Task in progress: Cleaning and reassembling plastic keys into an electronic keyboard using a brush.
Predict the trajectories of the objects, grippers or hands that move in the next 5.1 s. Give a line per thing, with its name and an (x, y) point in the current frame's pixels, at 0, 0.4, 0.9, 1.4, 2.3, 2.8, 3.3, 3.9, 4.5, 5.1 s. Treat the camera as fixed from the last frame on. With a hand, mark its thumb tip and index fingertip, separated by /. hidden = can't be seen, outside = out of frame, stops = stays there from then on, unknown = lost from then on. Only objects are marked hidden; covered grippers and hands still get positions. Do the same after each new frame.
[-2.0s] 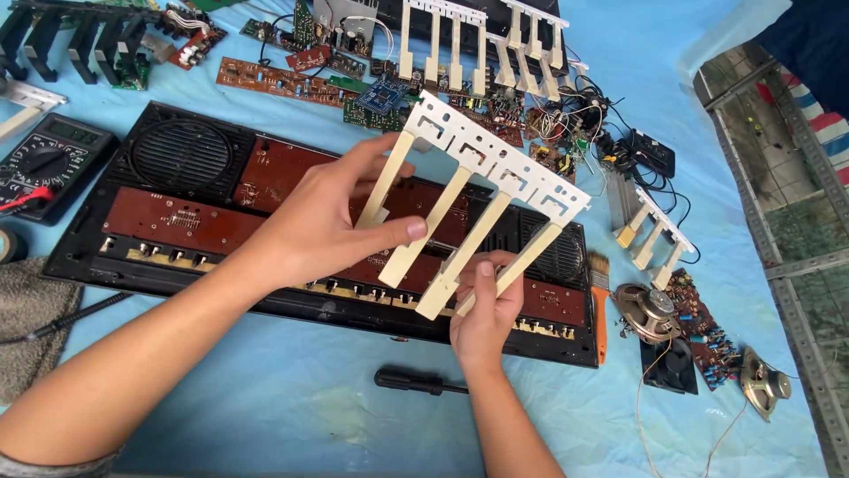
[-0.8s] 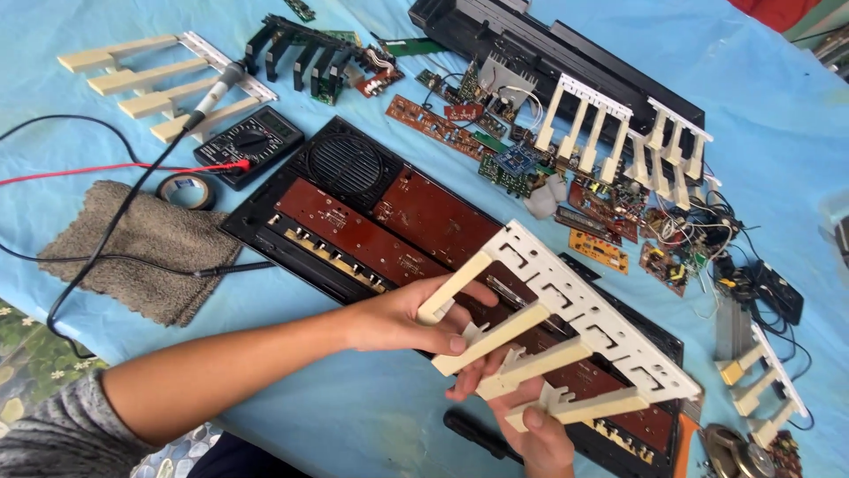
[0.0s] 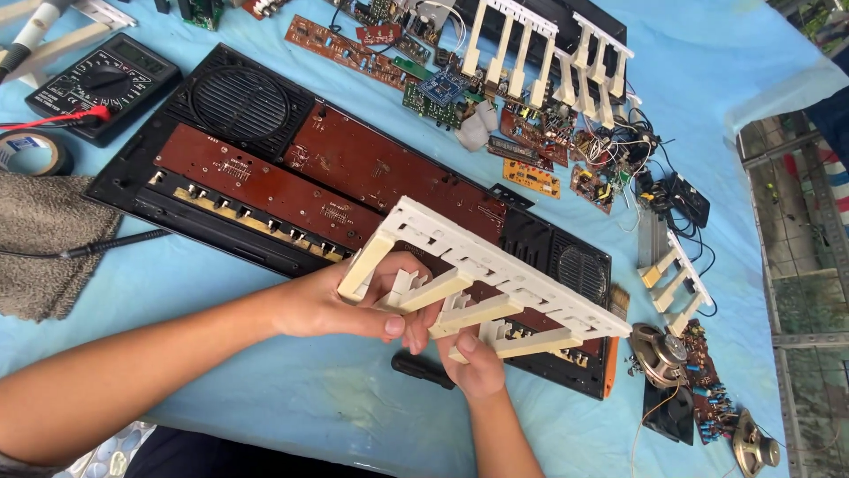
cream plastic four-key piano key section: (478, 285) (477, 300) (473, 301) (474, 321) (479, 345) (473, 336) (478, 350) (460, 351) (464, 312) (450, 317)
left hand: (401, 329)/(426, 306) (410, 335)/(437, 308) (410, 339)/(436, 318) (408, 353)/(421, 340) (409, 357)/(424, 325) (408, 341)/(415, 309) (413, 354)/(422, 321) (403, 352)/(416, 313) (412, 328)/(425, 312) (397, 346)/(414, 326)
right hand: (462, 339)/(422, 330) (469, 342)/(426, 336) (464, 352)/(416, 336) (458, 354)/(421, 331) (470, 365)/(436, 336) (459, 365)/(423, 348) (468, 369)/(432, 336) (453, 371)/(421, 350) (450, 353)/(408, 347) (452, 342)/(432, 318)

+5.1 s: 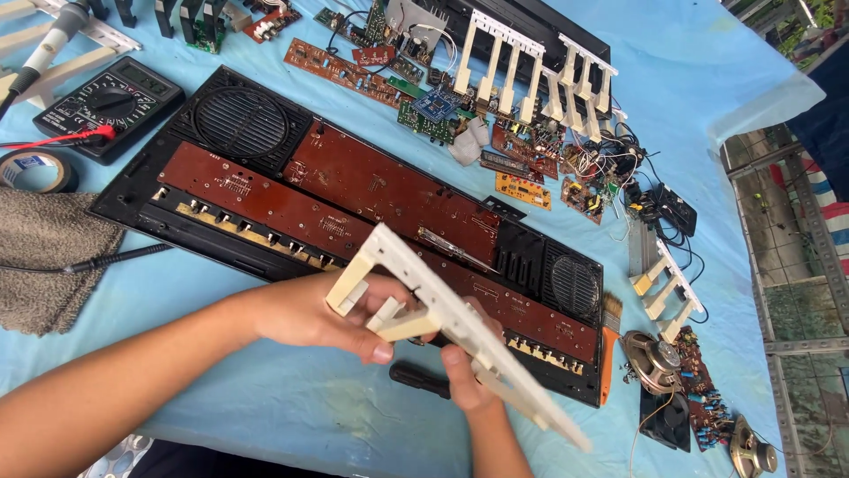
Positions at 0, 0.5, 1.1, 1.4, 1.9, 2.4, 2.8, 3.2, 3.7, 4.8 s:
cream plastic four-key piano key section: (444, 325) (461, 313) (462, 309) (494, 263) (440, 239) (443, 266) (447, 236) (487, 220) (451, 207) (477, 186)
left hand: (394, 355)/(410, 335) (410, 341)/(415, 351) (406, 329)/(410, 318) (371, 282)/(403, 205) (380, 239)/(378, 233) (361, 230)/(376, 205) (350, 208)/(382, 178) (386, 251)/(398, 252) (374, 228)/(392, 222) (367, 229)/(382, 198)
right hand: (447, 350)/(427, 328) (451, 351)/(414, 357) (456, 349)/(407, 353) (508, 340)/(437, 312) (516, 296)/(479, 270) (538, 328)/(502, 286) (502, 289)/(538, 255) (524, 297)/(555, 262) (489, 291)/(475, 271) (482, 282)/(485, 266)

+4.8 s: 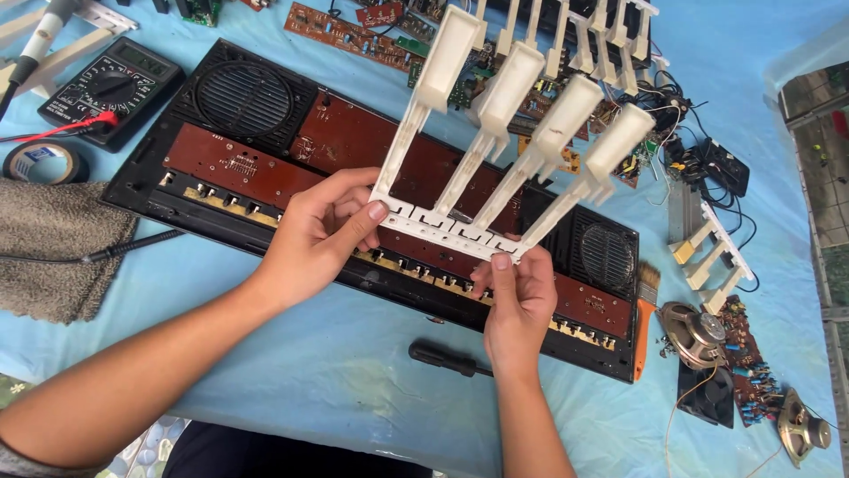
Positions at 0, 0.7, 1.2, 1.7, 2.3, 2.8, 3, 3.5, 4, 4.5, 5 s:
cream plastic four-key piano key section: (496, 154) (490, 150) (507, 178) (578, 180) (368, 215) (346, 220) (345, 223) (367, 223) (500, 179) (559, 178) (476, 212)
left hand: (378, 208)/(392, 173) (375, 206)/(389, 177) (397, 233)/(412, 196) (414, 282)/(403, 285) (421, 370)/(397, 361) (416, 394)/(404, 378) (416, 392)/(403, 377) (417, 383)/(404, 370) (420, 378)/(400, 359) (427, 344)/(404, 332) (402, 254)/(409, 257)
right hand: (504, 259)/(507, 241) (505, 261)/(503, 245) (500, 283)/(515, 238) (548, 274)/(562, 251) (441, 270)/(417, 250) (419, 282)/(384, 252) (429, 278)/(380, 256) (457, 281)/(402, 255) (517, 270)/(529, 248) (567, 276)/(573, 245) (554, 258)/(544, 233)

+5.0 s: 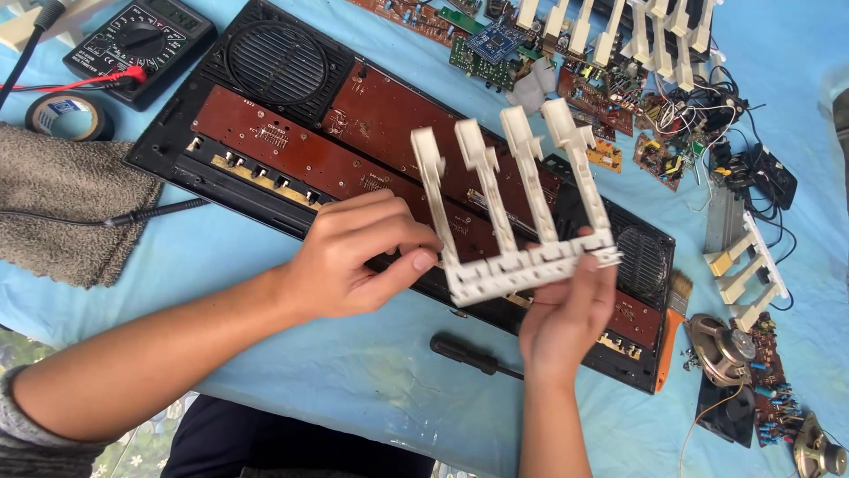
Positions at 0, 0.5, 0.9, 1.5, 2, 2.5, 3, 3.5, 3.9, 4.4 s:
cream plastic four-key piano key section: (511, 206) (482, 179) (434, 71) (502, 167) (798, 213) (596, 205) (815, 224) (637, 234) (633, 231) (632, 228)
left hand: (439, 250)/(444, 252) (442, 249)/(441, 230) (405, 173)/(392, 143) (424, 238)/(449, 231) (439, 246)/(456, 205) stops
right hand: (591, 263)/(582, 235) (526, 269)/(536, 235) (566, 259)/(562, 230) (523, 257)/(520, 240) (729, 291)/(725, 286) (642, 254)/(635, 247) (771, 305)/(772, 302) (679, 278)/(667, 285) (674, 273)/(679, 274) (664, 278)/(666, 264)

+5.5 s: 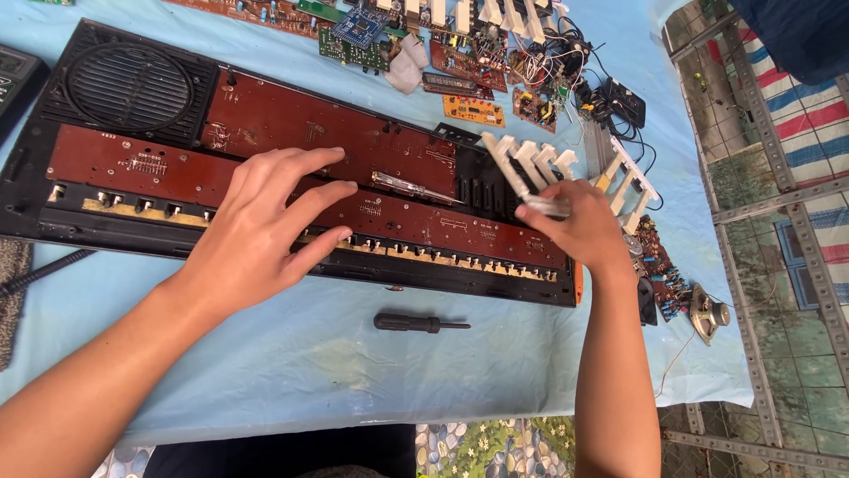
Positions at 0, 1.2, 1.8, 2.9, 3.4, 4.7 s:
cream plastic four-key piano key section: (537, 175) (347, 353) (293, 323) (311, 302) (304, 300) (296, 298)
left hand: (346, 229)/(349, 190) (242, 173)/(260, 128) (267, 335)/(270, 276) (284, 415)/(262, 391) (278, 405)/(269, 371) (258, 410)/(237, 340)
right hand: (520, 213)/(542, 206) (316, 248)/(350, 258) (333, 382)/(339, 345) (324, 438)/(334, 379) (316, 427)/(317, 373) (351, 277)/(338, 245)

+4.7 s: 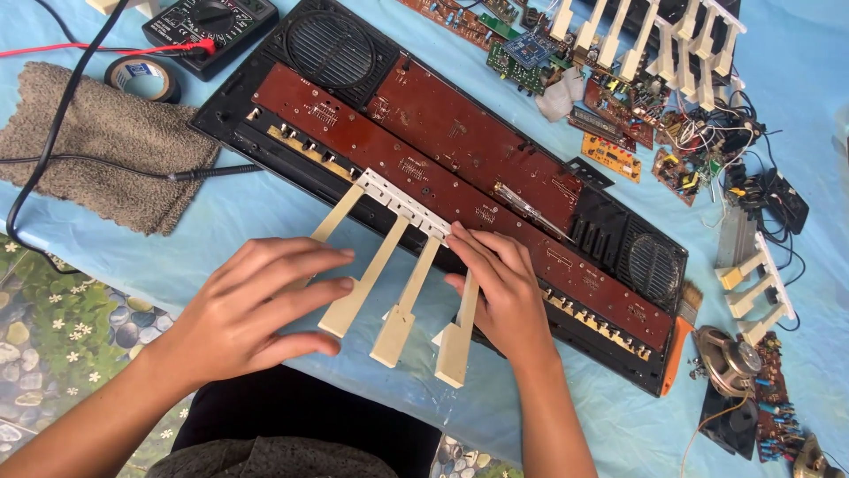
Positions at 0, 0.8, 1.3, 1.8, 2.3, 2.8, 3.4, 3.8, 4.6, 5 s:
cream plastic four-key piano key section: (398, 272) (398, 265) (395, 265) (394, 278) (407, 290) (403, 288) (409, 282) (409, 284) (397, 280) (407, 276)
left hand: (338, 357)/(344, 288) (358, 357)/(359, 295) (345, 359)/(347, 308) (355, 303)/(363, 291) (364, 324)/(337, 335) (338, 436)/(329, 351) (302, 387)/(289, 310) (393, 471)/(411, 386) (454, 457)/(508, 438) (436, 399)/(442, 331)
right hand: (446, 274)/(448, 239) (456, 262)/(452, 229) (456, 261)/(453, 231) (429, 265)/(440, 229) (448, 254)/(445, 242) (446, 255)/(444, 243) (449, 251)/(444, 246) (450, 254)/(444, 245) stops

